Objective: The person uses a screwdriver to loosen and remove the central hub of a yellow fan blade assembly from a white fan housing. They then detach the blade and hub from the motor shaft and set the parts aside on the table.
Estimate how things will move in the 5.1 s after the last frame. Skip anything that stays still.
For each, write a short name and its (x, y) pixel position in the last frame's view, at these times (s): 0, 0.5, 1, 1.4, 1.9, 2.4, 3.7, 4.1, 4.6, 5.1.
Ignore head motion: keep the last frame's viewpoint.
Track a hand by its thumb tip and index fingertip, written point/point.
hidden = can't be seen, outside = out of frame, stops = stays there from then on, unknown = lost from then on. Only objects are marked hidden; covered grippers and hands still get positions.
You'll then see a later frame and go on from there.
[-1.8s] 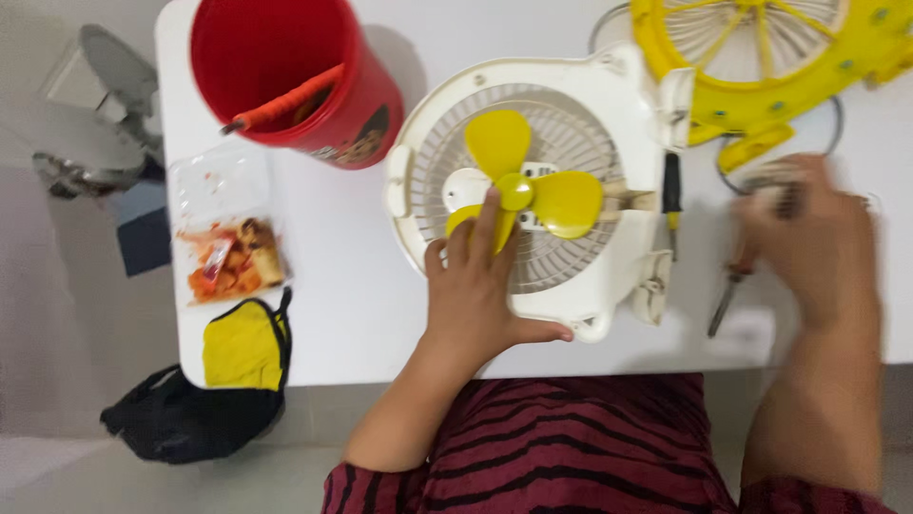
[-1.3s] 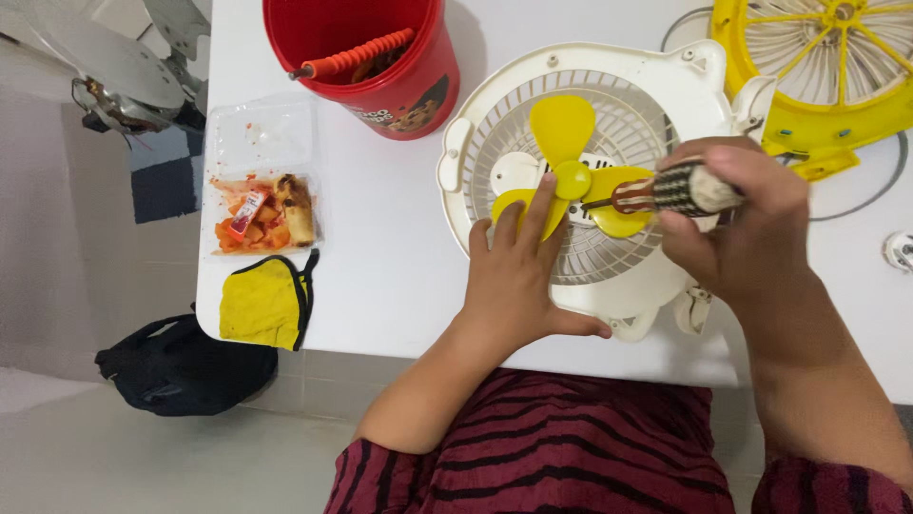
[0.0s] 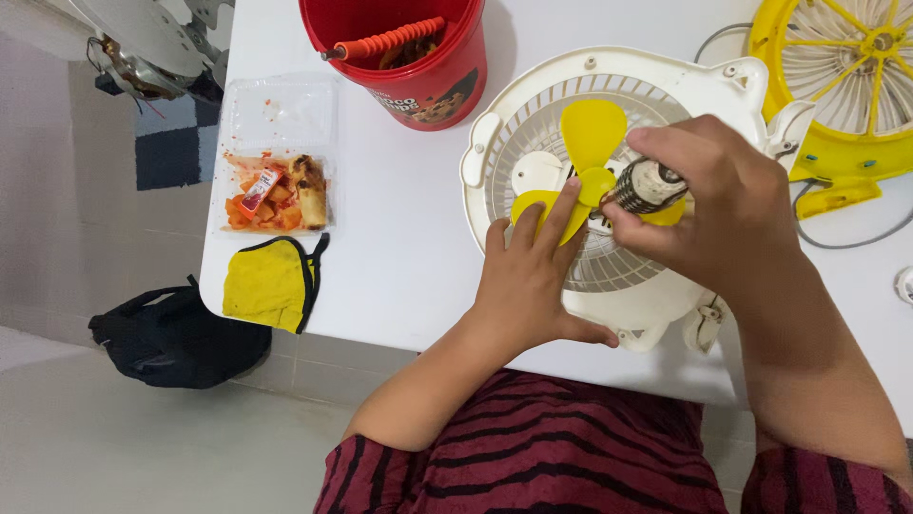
stars-and-stripes screwdriver: (638, 190) (664, 180) (659, 199) (661, 180) (673, 171) (643, 183) (663, 164) (652, 166) stops
left hand: (609, 349)/(574, 220) (609, 350)/(573, 225) (606, 350)/(573, 225) (606, 348)/(571, 225) (606, 348)/(570, 225) (604, 350)/(577, 234) (615, 211)/(646, 155) (620, 216)/(628, 172) (631, 211)/(616, 177) (631, 211)/(612, 176)
right hand: (616, 203)/(651, 134) (633, 197)/(689, 127) (646, 220)/(660, 166) (642, 198)/(691, 128) (634, 186)/(703, 126) (605, 217)/(648, 145) (637, 185)/(688, 115) (632, 183)/(679, 123) (618, 195)/(679, 137) (621, 196)/(679, 138)

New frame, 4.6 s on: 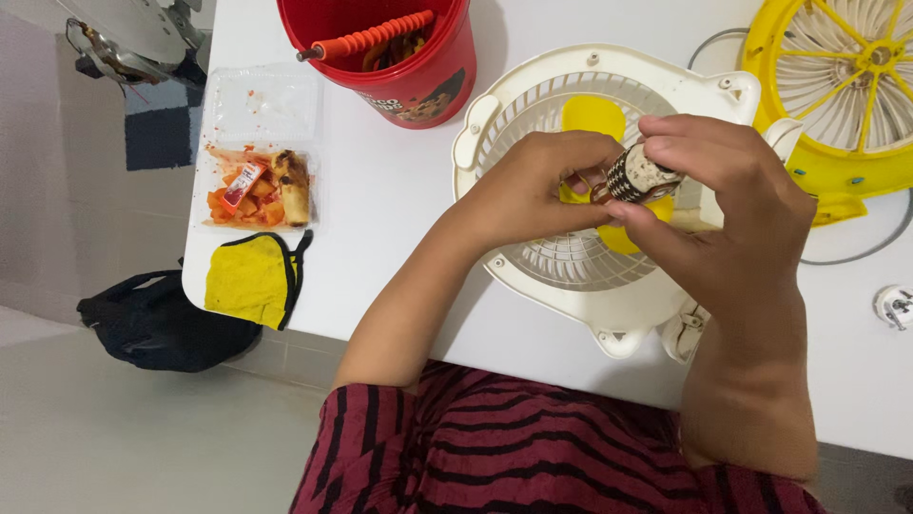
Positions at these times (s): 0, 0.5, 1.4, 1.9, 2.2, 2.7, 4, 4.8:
stars-and-stripes screwdriver: (629, 177) (621, 179) (628, 183) (624, 211) (599, 228) (565, 229) (771, 254) (866, 364)
left hand: (616, 219)/(602, 183) (616, 219)/(598, 182) (621, 224)/(606, 185) (608, 234)/(616, 196) (594, 240)/(611, 190) (579, 236)/(605, 186) (568, 234)/(573, 199) (541, 197)/(550, 184)
right hand: (600, 204)/(661, 150) (603, 205)/(661, 150) (609, 206)/(667, 154) (608, 222)/(655, 171) (612, 235)/(634, 181) (593, 225)/(639, 159) (869, 232)/(895, 195) (763, 259)/(818, 227)

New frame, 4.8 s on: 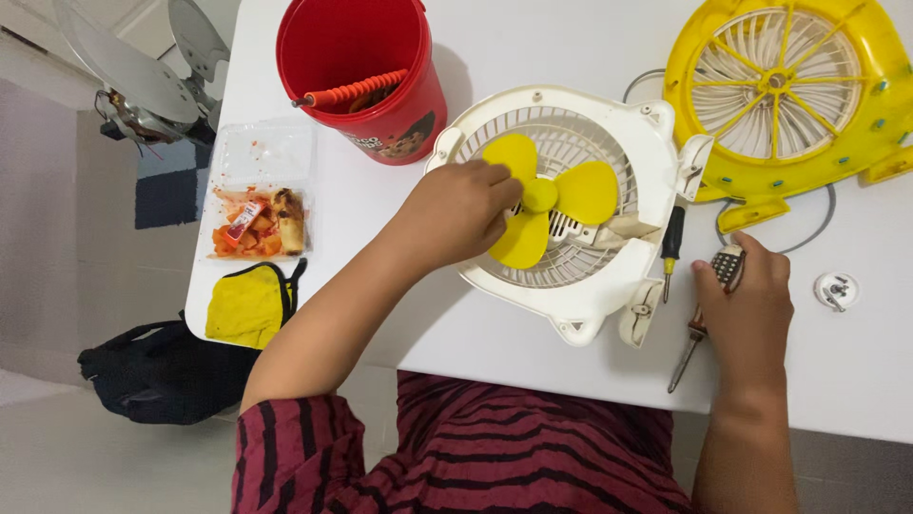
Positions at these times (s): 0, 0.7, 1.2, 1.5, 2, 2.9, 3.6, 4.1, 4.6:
stars-and-stripes screwdriver: (706, 308) (657, 330) stops
yellow fan blade and motor assembly: (539, 196) (545, 197) (541, 195) (539, 199) (545, 197) (541, 200) (543, 200) (557, 181) (583, 148)
left hand: (491, 216)/(498, 205) (493, 216)/(488, 174) (493, 237)/(499, 183) (509, 223)/(518, 177) (516, 215)/(533, 178) (509, 226)/(525, 189) (488, 196)/(495, 182) (470, 292)/(468, 221) (461, 267)/(486, 216)
right hand: (696, 268)/(738, 238) (680, 261)/(719, 225) (546, 253)/(548, 147) (552, 246)/(531, 157) (571, 232)/(551, 157) (550, 253)/(552, 154) (547, 250)/(535, 164) (558, 239)/(566, 163) (579, 216)/(600, 124)

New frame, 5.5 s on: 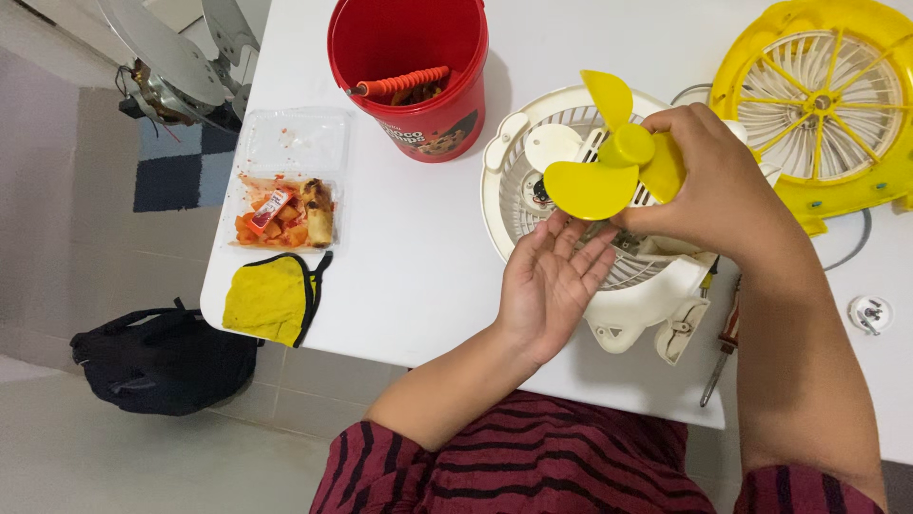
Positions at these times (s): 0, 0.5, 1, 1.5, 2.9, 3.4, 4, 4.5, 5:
yellow fan blade and motor assembly: (628, 150) (609, 167) (602, 184) (614, 191) (597, 183) (581, 186) (557, 228) (564, 230) (574, 228)
white fan housing: (611, 210) (611, 210) (611, 210) (611, 210) (604, 209) (608, 207) (634, 208) (646, 201) (659, 200)
left hand: (543, 223)/(579, 203) (553, 219)/(584, 213) (566, 217)/(582, 209) (575, 198)/(589, 199) (564, 201)/(571, 197) (552, 196)/(574, 179) (504, 208)/(566, 179) (513, 207)/(578, 187) (516, 206)/(587, 180)
right hand: (624, 216)/(649, 125) (606, 236)/(630, 143) (617, 247)/(630, 168) (650, 188)/(656, 145) (633, 224)/(627, 171) (626, 213)/(645, 159) (593, 236)/(605, 223) (598, 274)/(603, 221) (625, 277)/(682, 217)

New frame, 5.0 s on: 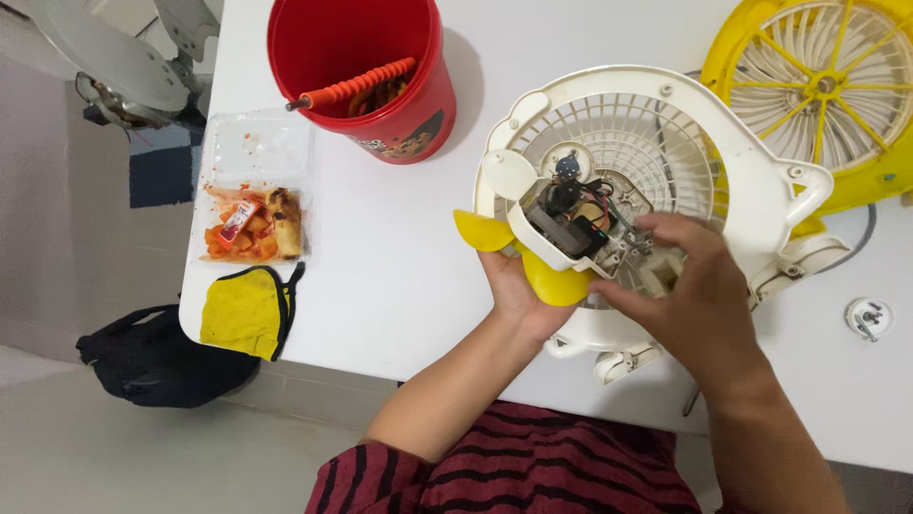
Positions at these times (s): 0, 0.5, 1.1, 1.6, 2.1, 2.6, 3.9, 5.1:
yellow fan blade and motor assembly: (542, 237) (553, 237) (568, 175) (574, 157) (552, 147) (558, 137) (565, 146) (545, 154)
white fan housing: (631, 207) (642, 206) (618, 202) (610, 211) (584, 189) (575, 184) (602, 192) (576, 200)
left hand: (482, 212)/(557, 182) (486, 209)/(560, 181) (515, 197)/(577, 198) (534, 227)/(572, 211) (881, 340)/outside (868, 310)/(879, 316) (537, 86)/(520, 79) (424, 199)/(535, 160)
right hand: (596, 290)/(654, 227) (596, 284)/(644, 232) (620, 231)/(635, 209) (644, 205)/(628, 186) (611, 188)/(602, 177) (596, 187)/(594, 178) (642, 186)/(618, 170) (620, 197)/(614, 172)

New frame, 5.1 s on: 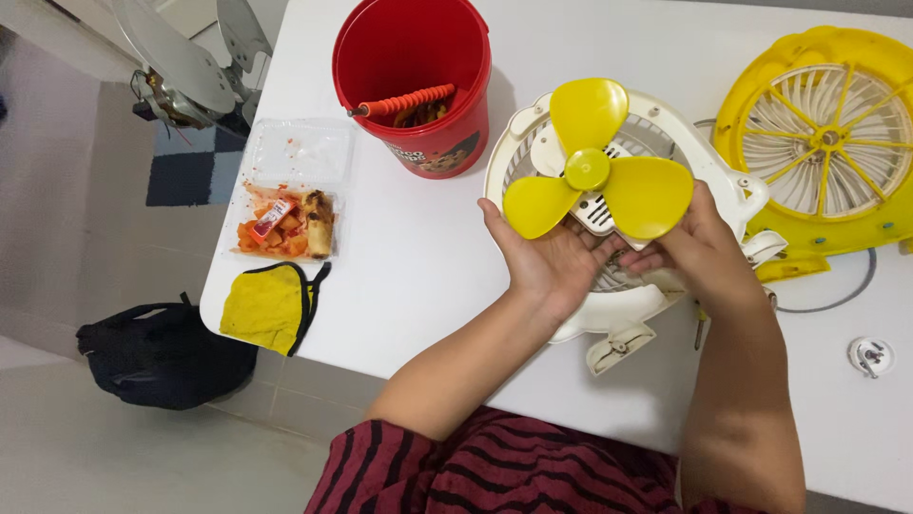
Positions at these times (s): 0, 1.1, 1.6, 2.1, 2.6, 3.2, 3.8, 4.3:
yellow fan blade and motor assembly: (588, 171) (605, 186) (626, 159) (658, 157) (648, 165) (636, 186) (653, 176) (637, 183)
white fan housing: (613, 214) (612, 215) (609, 215) (604, 233) stops
left hand: (477, 203)/(577, 176) (569, 201)/(584, 191) (559, 205)/(581, 181) (595, 222)/(593, 179) (583, 214)/(588, 195) (564, 220)/(576, 198) (580, 224)/(582, 198) (572, 229)/(574, 208)
right hand: (653, 214)/(647, 193) (649, 213)/(635, 199) (642, 186)/(627, 172) (684, 162)/(638, 167) (657, 192)/(638, 178) (635, 218)/(621, 196) (665, 192)/(645, 176) (647, 207)/(637, 173)

